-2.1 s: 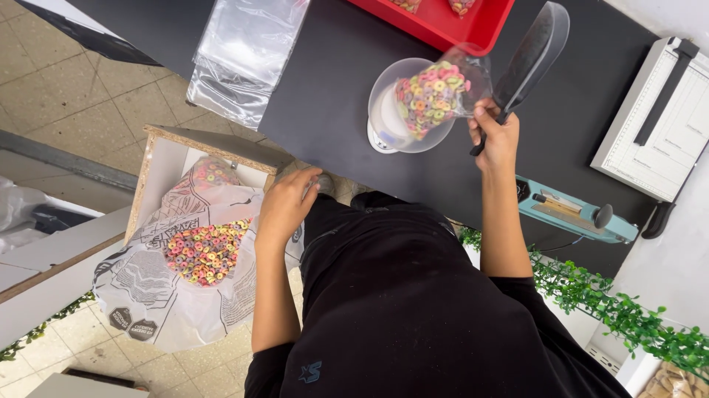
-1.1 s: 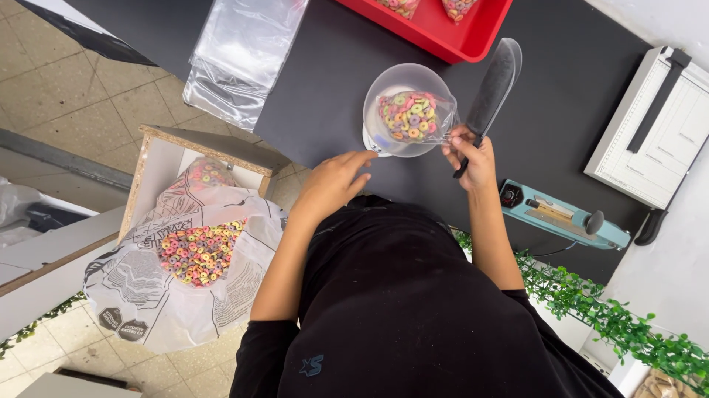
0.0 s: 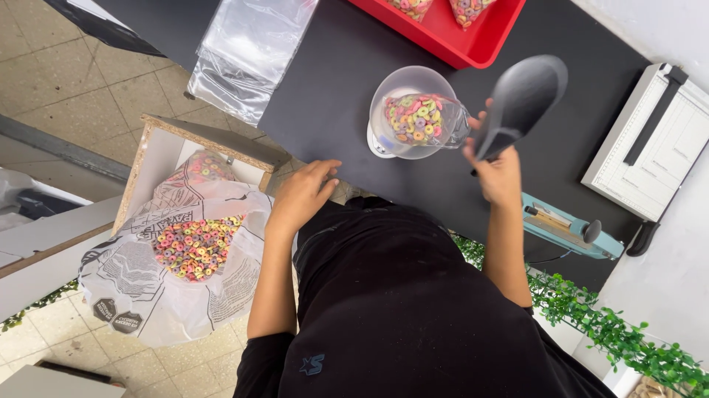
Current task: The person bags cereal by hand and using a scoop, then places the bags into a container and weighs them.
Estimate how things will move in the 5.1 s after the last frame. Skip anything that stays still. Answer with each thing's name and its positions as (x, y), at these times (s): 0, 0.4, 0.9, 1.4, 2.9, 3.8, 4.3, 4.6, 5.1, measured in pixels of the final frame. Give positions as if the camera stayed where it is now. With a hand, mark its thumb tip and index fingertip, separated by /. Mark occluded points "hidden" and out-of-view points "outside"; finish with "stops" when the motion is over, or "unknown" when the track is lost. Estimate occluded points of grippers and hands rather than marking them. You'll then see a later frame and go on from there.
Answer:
dark gray plastic scoop: (518, 105) (433, 90) outside outside (337, 75) (336, 82) stops
small clear bag of cereal: (419, 119) (399, 120) (486, 45) (460, 10) (446, 19) stops
small clear plastic bag: hidden hidden hidden hidden hidden (194, 110) (175, 238) (138, 246) (173, 310)
left hand: (336, 181)/(338, 164) (326, 184)/(329, 168) (324, 185)/(327, 170) (320, 190)/(321, 174) (250, 279)/(244, 265) (213, 296)/(206, 281) (185, 290)/(158, 245) (186, 305)/(179, 301) (179, 318)/(182, 323)
right hand: (461, 146)/(477, 115) (440, 135)/(443, 134) (519, 40)/(536, 16) (470, 13)/outside (340, 119)/(357, 99) (227, 131)/(229, 128) (165, 200)/(173, 215) (169, 168)/(168, 182) (197, 202)/(194, 196)

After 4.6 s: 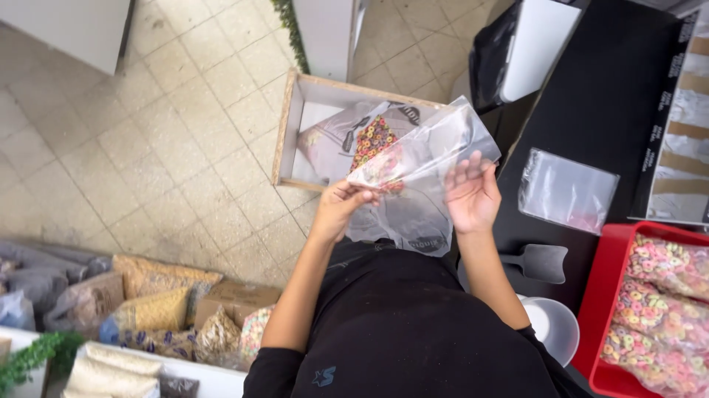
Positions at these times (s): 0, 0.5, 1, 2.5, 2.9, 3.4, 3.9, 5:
small clear plastic bag: (423, 149) (382, 190) (378, 204) (394, 199) (409, 204) (409, 214) (416, 204) (398, 186)
left hand: (374, 195)/(373, 186) (375, 197)/(365, 198) (395, 211)/(380, 220) (381, 204)/(378, 186) (411, 217)/(410, 208) (385, 197)/(385, 188) (404, 221)/(405, 201) (388, 184)/(384, 181)
right hand: (492, 166)/(485, 169) (465, 190)/(469, 186) (410, 199)/(409, 209) (402, 213)/(410, 201) (407, 200)/(409, 184) (415, 235)/(410, 212) (434, 184)/(438, 183) (422, 179)/(416, 180)

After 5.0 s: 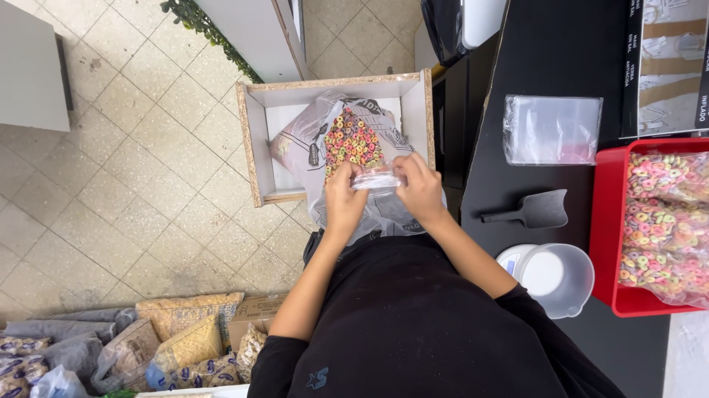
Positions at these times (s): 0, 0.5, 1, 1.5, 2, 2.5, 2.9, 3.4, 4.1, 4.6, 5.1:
dark gray plastic scoop: (538, 210) (538, 210) (538, 210) (538, 210) (538, 210) (545, 206) (548, 181) (470, 150) (361, 154) hidden hidden
small clear plastic bag: (378, 180) (371, 186) (358, 187) (367, 198) (368, 195) (348, 212) (266, 221) (277, 178) (306, 164) (413, 163) (429, 169)
large printed plastic sack of cereal: (354, 155) (354, 155) (354, 155) (354, 155) (354, 155) (354, 155) (354, 155) (354, 155) (335, 145) (374, 138) (378, 142)
left hand: (368, 181)/(362, 179) (336, 172)/(340, 169) (341, 177)/(340, 161) (354, 196)/(356, 181) (356, 187)/(359, 184) (327, 213)/(337, 204) (249, 232)/(254, 221) (323, 197)/(259, 186) (323, 185)/(321, 194) (431, 188)/(416, 200) (455, 194)/(435, 211)
right hand: (400, 166)/(394, 169) (402, 180)/(393, 183) (344, 210)/(346, 193) (353, 229)/(361, 202) (355, 230)/(357, 216) (502, 205)/(520, 196) (510, 192)/(511, 196) (486, 206)/(499, 181) (355, 160)/(364, 142) (368, 159)/(370, 136) (398, 168)/(397, 151)

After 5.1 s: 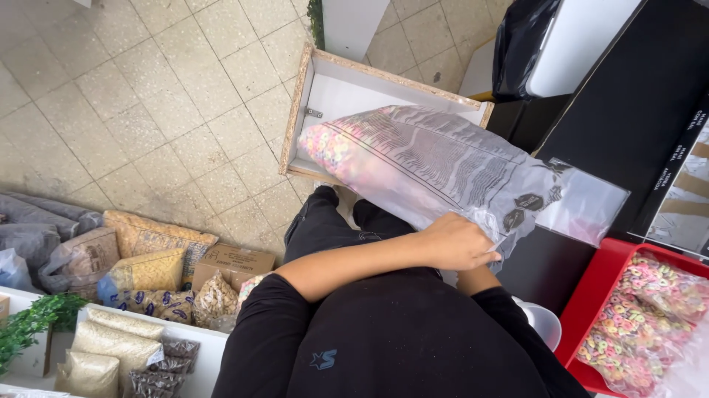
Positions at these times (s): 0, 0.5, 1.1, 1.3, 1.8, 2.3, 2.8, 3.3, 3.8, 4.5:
dark gray plastic scoop: hidden hidden (407, 174) (418, 179) (440, 180) (437, 187) (435, 190) (429, 195) (426, 202) (451, 209)
small clear plastic bag: (479, 221) (471, 213) (320, 158) (341, 148) (380, 155) (387, 149) (389, 150) (390, 157) (392, 168) (388, 161)
large printed plastic sack of cereal: (432, 168) (432, 172) (400, 177) stops
left hand: (496, 256)/(467, 261) (484, 252)/(461, 252) (350, 186)/(333, 187) (381, 215)/(360, 201) (386, 182)/(390, 180) (387, 178)/(396, 158) (388, 185)/(408, 155) (386, 187)/(406, 161) (385, 192)/(407, 167) (365, 188)/(374, 172)
right hand: (434, 195)/(438, 177) (408, 174)/(409, 163) (427, 192)/(425, 199) (430, 196)/(431, 196) (451, 194)/(451, 189) (447, 199)/(449, 197) (444, 213)/(460, 184) (440, 218)/(450, 185) (436, 220)/(443, 187) (455, 236)/(469, 202)

